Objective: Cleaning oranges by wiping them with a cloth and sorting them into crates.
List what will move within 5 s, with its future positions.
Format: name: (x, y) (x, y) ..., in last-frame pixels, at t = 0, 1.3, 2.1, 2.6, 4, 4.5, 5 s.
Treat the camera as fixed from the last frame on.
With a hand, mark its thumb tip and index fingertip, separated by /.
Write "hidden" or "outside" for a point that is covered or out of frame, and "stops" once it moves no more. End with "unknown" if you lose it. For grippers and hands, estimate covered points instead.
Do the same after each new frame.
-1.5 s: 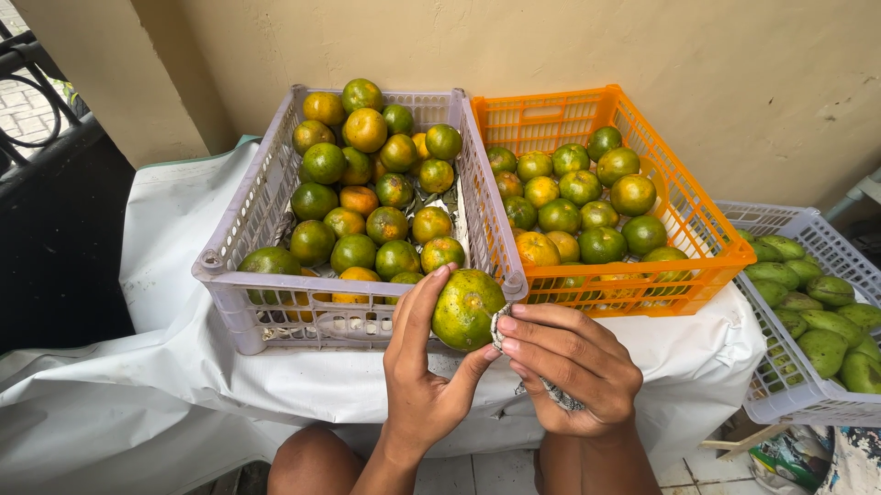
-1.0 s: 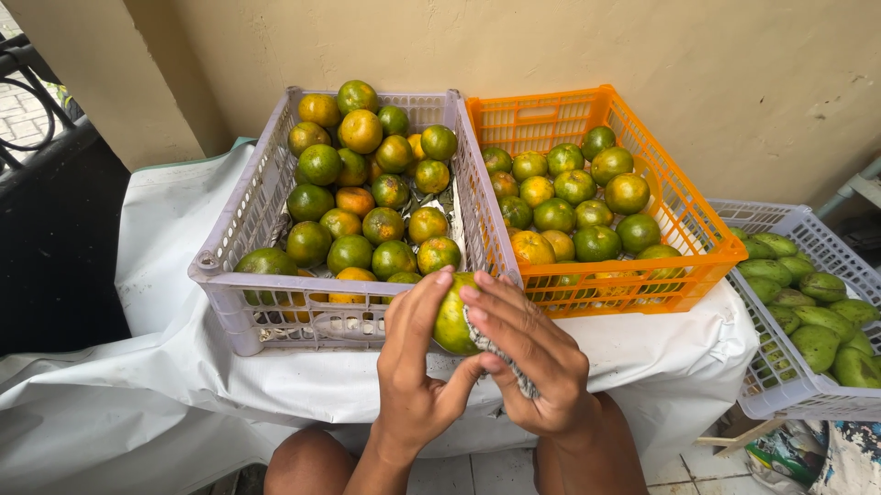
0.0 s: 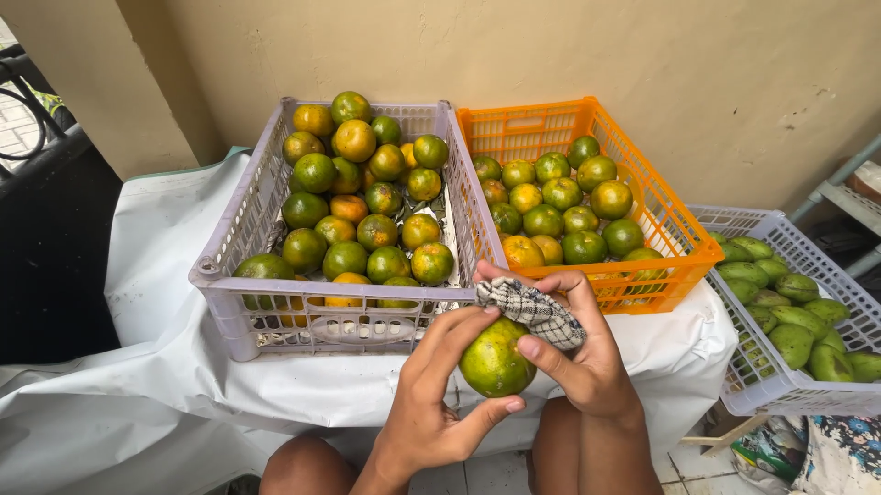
green-yellow orange: (497, 357) (486, 344) (484, 338) (476, 330) (472, 329) stops
checkered cloth: (534, 311) (536, 312) (539, 306) (542, 316) (535, 312) (540, 313) (521, 332)
left hand: (519, 405)/(499, 317) (516, 386)/(474, 311) (518, 382)/(463, 305) (511, 373)/(456, 300) (503, 368)/(459, 305) (503, 370)/(458, 304) (503, 366)/(453, 299)
right hand: (524, 351)/(535, 298) (520, 347)/(539, 319) (524, 342)/(530, 306) (528, 355)/(532, 318) (519, 382)/(519, 338) (533, 365)/(527, 323) (511, 355)/(526, 329)

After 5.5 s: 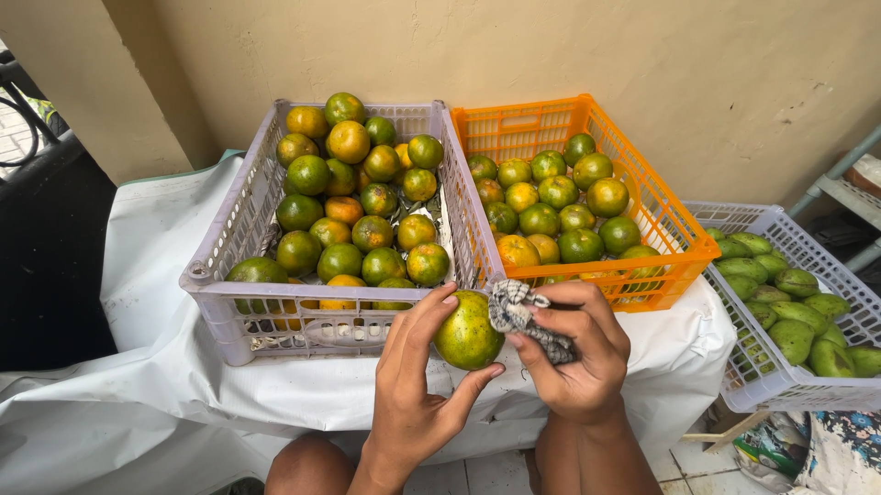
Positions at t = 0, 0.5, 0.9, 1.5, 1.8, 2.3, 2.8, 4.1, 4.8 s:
green-yellow orange: (468, 330) (460, 327) (450, 324) (451, 333) (449, 333) (435, 321) (435, 327) (500, 357) (501, 362)
checkered cloth: (526, 318) (514, 338) (523, 352) (525, 330) (518, 328) (504, 331) (506, 339) (515, 304) (462, 362)
left hand: (499, 370)/(457, 301) (494, 366)/(444, 299) (480, 361)/(435, 297) (440, 357)/(440, 297) (432, 355)/(436, 296) (461, 355)/(406, 294) (462, 362)/(421, 290) (490, 384)/(492, 319) (470, 383)/(454, 311)
right hand: (510, 336)/(533, 319) (511, 367)/(517, 346) (519, 380)/(533, 350) (520, 354)/(537, 300) (500, 351)/(529, 305) (486, 353)/(514, 306) (484, 357)/(509, 314) (530, 311)/(508, 273) (449, 392)/(425, 372)

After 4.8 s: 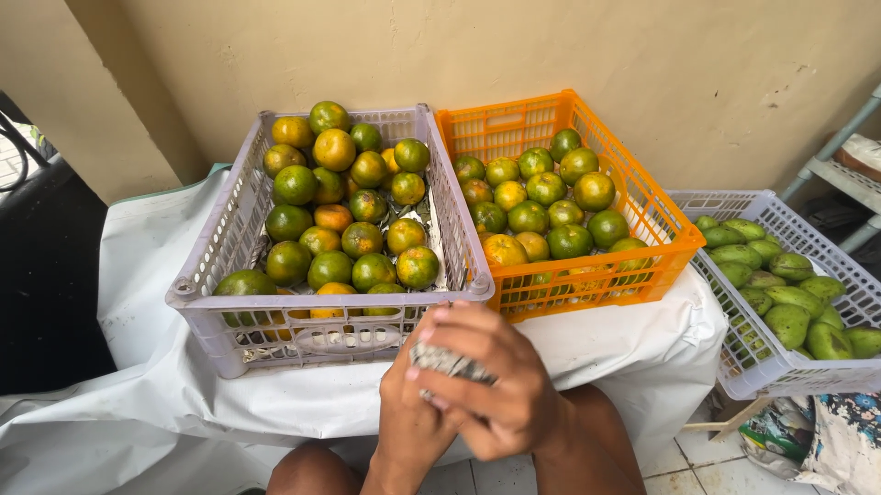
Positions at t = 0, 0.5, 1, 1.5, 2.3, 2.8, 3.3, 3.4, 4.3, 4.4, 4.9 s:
green-yellow orange: (491, 363) (491, 366) (477, 365) (460, 365) (455, 350) (470, 374) (484, 356) (476, 362) (494, 355) (481, 364) (486, 380)
checkered cloth: (450, 366) (500, 309) (503, 349) (475, 372) (481, 351) (479, 323) (512, 351) (499, 381) (523, 356) (504, 380) (501, 329)
left hand: (463, 386)/(444, 315) (489, 389)/(473, 328) (486, 387)/(464, 322) (491, 415)/(463, 316) (474, 376)/(453, 305) (491, 412)/(447, 336) (503, 396)/(479, 314) (506, 398)/(481, 317) (501, 397)/(481, 313) (506, 406)/(484, 320) (519, 428)/(462, 338)
right hand: (438, 396)/(413, 378) (529, 312)/(483, 286) (484, 365)/(465, 326) (484, 404)/(446, 360) (479, 392)/(455, 348) (507, 342)/(462, 311) (525, 389)/(499, 342) (510, 428)/(485, 378) (531, 400)/(508, 349) (513, 427)/(491, 375) (535, 356)/(488, 310)

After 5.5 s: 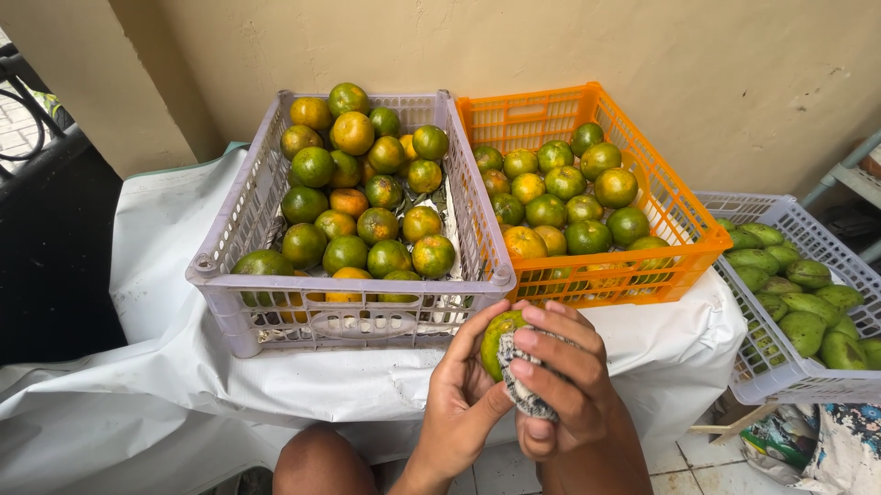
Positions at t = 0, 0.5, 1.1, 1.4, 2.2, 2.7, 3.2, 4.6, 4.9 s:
green-yellow orange: (507, 344) (505, 349) (519, 357) (488, 337) (473, 323) (483, 337) (503, 345) (521, 381) (523, 386)
checkered cloth: (523, 375) (523, 312) (543, 320) (503, 344) (486, 347) (513, 327) (534, 321) (546, 348) (498, 352)
left hand: (527, 389)/(509, 304) (529, 394)/(458, 296) (538, 407)/(459, 299) (507, 382)/(446, 295) (492, 384)/(421, 293) (508, 373)/(443, 298) (529, 380)/(466, 311) (536, 429)/(443, 333) (502, 400)/(430, 337)
right hand: (540, 427)/(512, 369) (537, 331)/(499, 295) (572, 335)/(530, 320) (496, 390)/(472, 367) (485, 401)/(460, 383) (495, 346)/(482, 315) (525, 332)/(507, 298) (541, 366)/(504, 338) (495, 409)/(472, 390)

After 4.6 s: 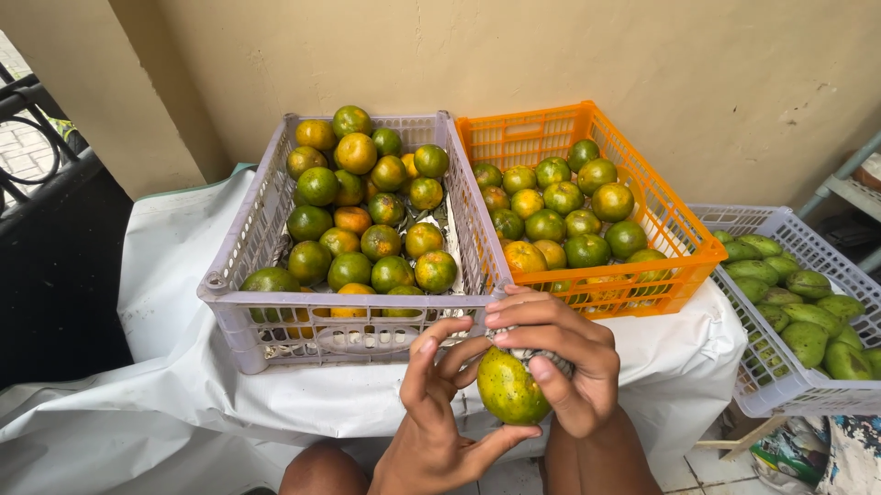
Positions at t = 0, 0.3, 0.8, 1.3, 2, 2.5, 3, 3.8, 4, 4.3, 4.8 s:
green-yellow orange: (515, 386) (517, 391) (520, 398) (504, 399) (501, 367) (519, 377) (508, 332) (515, 344) (503, 343) (505, 337) (518, 348)
checkered cloth: (537, 352) (492, 358) (549, 361) (508, 345) (548, 343) (527, 322) (519, 352) (545, 325) (530, 338) (528, 314) (548, 349)
left hand: (532, 434)/(437, 342) (499, 406)/(425, 346) (535, 447)/(434, 359) (525, 425)/(438, 352) (526, 420)/(416, 342) (537, 410)/(476, 330) (518, 384)/(458, 311) (532, 382)/(475, 309) (523, 369)/(472, 303) (529, 366)/(466, 305) (535, 378)/(483, 315)
right hand: (533, 370)/(497, 344) (491, 414)/(468, 396) (535, 377)/(502, 352) (507, 406)/(479, 387) (560, 382)/(530, 360) (516, 369)/(495, 354) (515, 410)/(492, 396) (525, 332)/(505, 304) (502, 341)/(486, 314) (520, 364)/(498, 346) (520, 348)/(503, 321)

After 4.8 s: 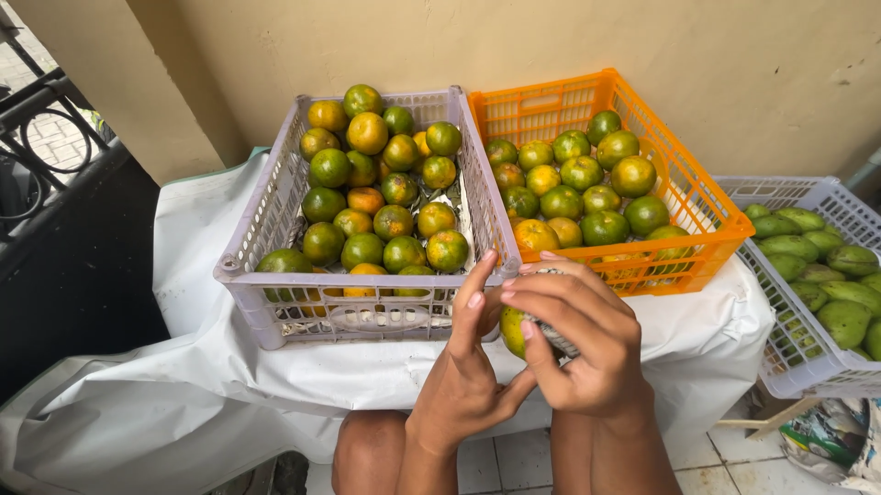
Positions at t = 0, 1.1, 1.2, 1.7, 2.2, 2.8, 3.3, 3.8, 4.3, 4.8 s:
green-yellow orange: (523, 329) (511, 310) (479, 300) (504, 305) (553, 362) (529, 371) (526, 341) (567, 391) (544, 348) (565, 405)
checkered cloth: (553, 330) (579, 305) (576, 304) (534, 320) (567, 314) (551, 363) (571, 327) (606, 375) (588, 371) (604, 378)
left hand: (544, 359)/(484, 295) (523, 351)/(460, 262) (443, 314)/(444, 253) (488, 318)/(504, 277) (544, 355)/(533, 314) (510, 338)/(539, 306) (491, 324)/(535, 291) (599, 446)/(562, 329) (548, 388)/(535, 308) (589, 473)/(560, 344)
right hand: (526, 329)/(508, 301) (596, 295)/(570, 251) (595, 296)/(571, 248) (499, 369)/(492, 337) (597, 323)/(547, 291) (525, 389)/(503, 347) (546, 371)/(523, 333) (602, 409)/(558, 362) (543, 452)/(518, 410) (618, 420)/(575, 365)

